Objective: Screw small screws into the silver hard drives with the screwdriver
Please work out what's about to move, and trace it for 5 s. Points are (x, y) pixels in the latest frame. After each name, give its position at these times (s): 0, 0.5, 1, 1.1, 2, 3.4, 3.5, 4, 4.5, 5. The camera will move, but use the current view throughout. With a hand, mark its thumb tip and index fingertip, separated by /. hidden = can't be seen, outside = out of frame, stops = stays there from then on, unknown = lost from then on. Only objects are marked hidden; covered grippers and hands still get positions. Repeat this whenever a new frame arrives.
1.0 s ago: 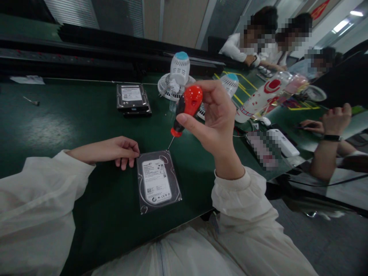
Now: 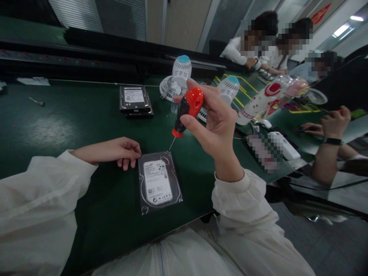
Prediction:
red and black screwdriver: (185, 114) (187, 115) (189, 118) (188, 119) (186, 116) (189, 119) (192, 120) (189, 117) (186, 115) (188, 118)
right hand: (181, 120)/(185, 91) (182, 119)/(187, 95) (181, 122)/(197, 96) (180, 123)/(197, 96) (184, 121)/(191, 89) (183, 120)/(194, 96) (182, 122)/(196, 100) (184, 119)/(204, 92) (188, 115)/(203, 86) (188, 116)/(203, 93)

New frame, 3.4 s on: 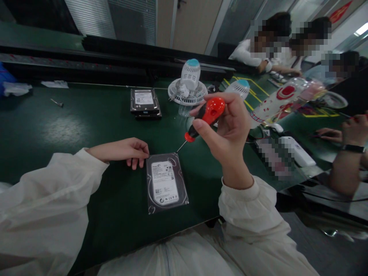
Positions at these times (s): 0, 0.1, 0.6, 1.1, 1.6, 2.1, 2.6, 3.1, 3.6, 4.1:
right hand: (194, 123)/(205, 99) (192, 125)/(207, 103) (195, 122)/(216, 96) (199, 119)/(215, 90) (198, 119)/(215, 97) (199, 120)/(212, 93) (203, 118)/(208, 88) (202, 117)/(211, 89) (199, 117)/(211, 93) (198, 120)/(210, 94)

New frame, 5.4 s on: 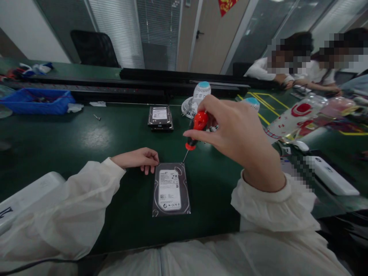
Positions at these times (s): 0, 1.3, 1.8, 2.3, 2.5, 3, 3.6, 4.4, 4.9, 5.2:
right hand: (182, 136)/(198, 119) (191, 130)/(201, 131) (195, 129)/(194, 124) (189, 129)/(191, 123) (192, 129)/(189, 121) (195, 129)/(192, 118) (195, 133)/(198, 127) (197, 134)/(202, 130) (193, 130)/(200, 128) (194, 135)/(192, 121)

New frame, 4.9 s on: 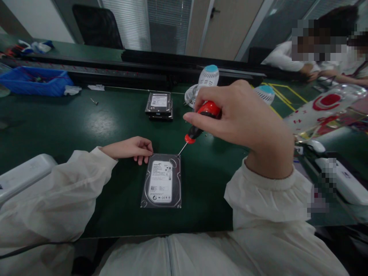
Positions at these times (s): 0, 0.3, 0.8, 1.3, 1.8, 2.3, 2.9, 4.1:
red and black screwdriver: (197, 125) (191, 121) (189, 122) (193, 119) stops
right hand: (187, 116)/(199, 115) (188, 122)/(188, 106) (182, 123)/(186, 107) (187, 118)/(190, 104) (186, 119)/(189, 107) (185, 119)/(188, 106) (187, 110)/(188, 104) (192, 115)/(190, 106)

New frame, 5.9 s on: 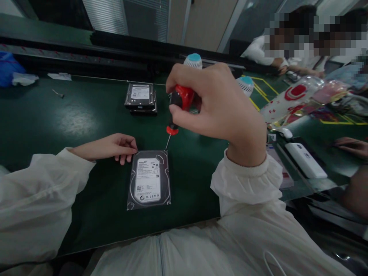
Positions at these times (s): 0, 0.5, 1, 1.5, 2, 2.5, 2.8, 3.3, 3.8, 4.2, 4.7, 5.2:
right hand: (174, 106)/(171, 99) (177, 113)/(170, 98) (172, 105)/(177, 103) (175, 107)/(172, 100) (174, 107)/(169, 98) (178, 107)/(170, 99) (177, 106)/(177, 103) (176, 105)/(180, 103) (179, 109)/(177, 105) (172, 107)/(186, 106) (180, 112)/(177, 105) (180, 112)/(170, 99)

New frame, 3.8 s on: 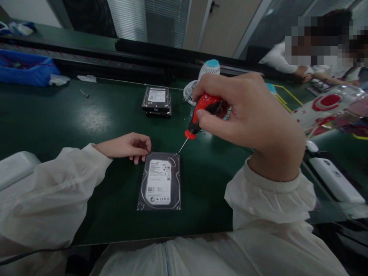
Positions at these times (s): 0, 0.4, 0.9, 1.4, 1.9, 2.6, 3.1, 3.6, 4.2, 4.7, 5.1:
right hand: (201, 114)/(198, 110) (195, 112)/(207, 112) (202, 117)/(198, 110) (202, 118)/(192, 104) (199, 115)/(193, 107) (197, 115)/(187, 101) (191, 108)/(193, 92) (192, 112)/(199, 104) (197, 118)/(193, 101) (197, 118)/(193, 99) (197, 115)/(195, 100)

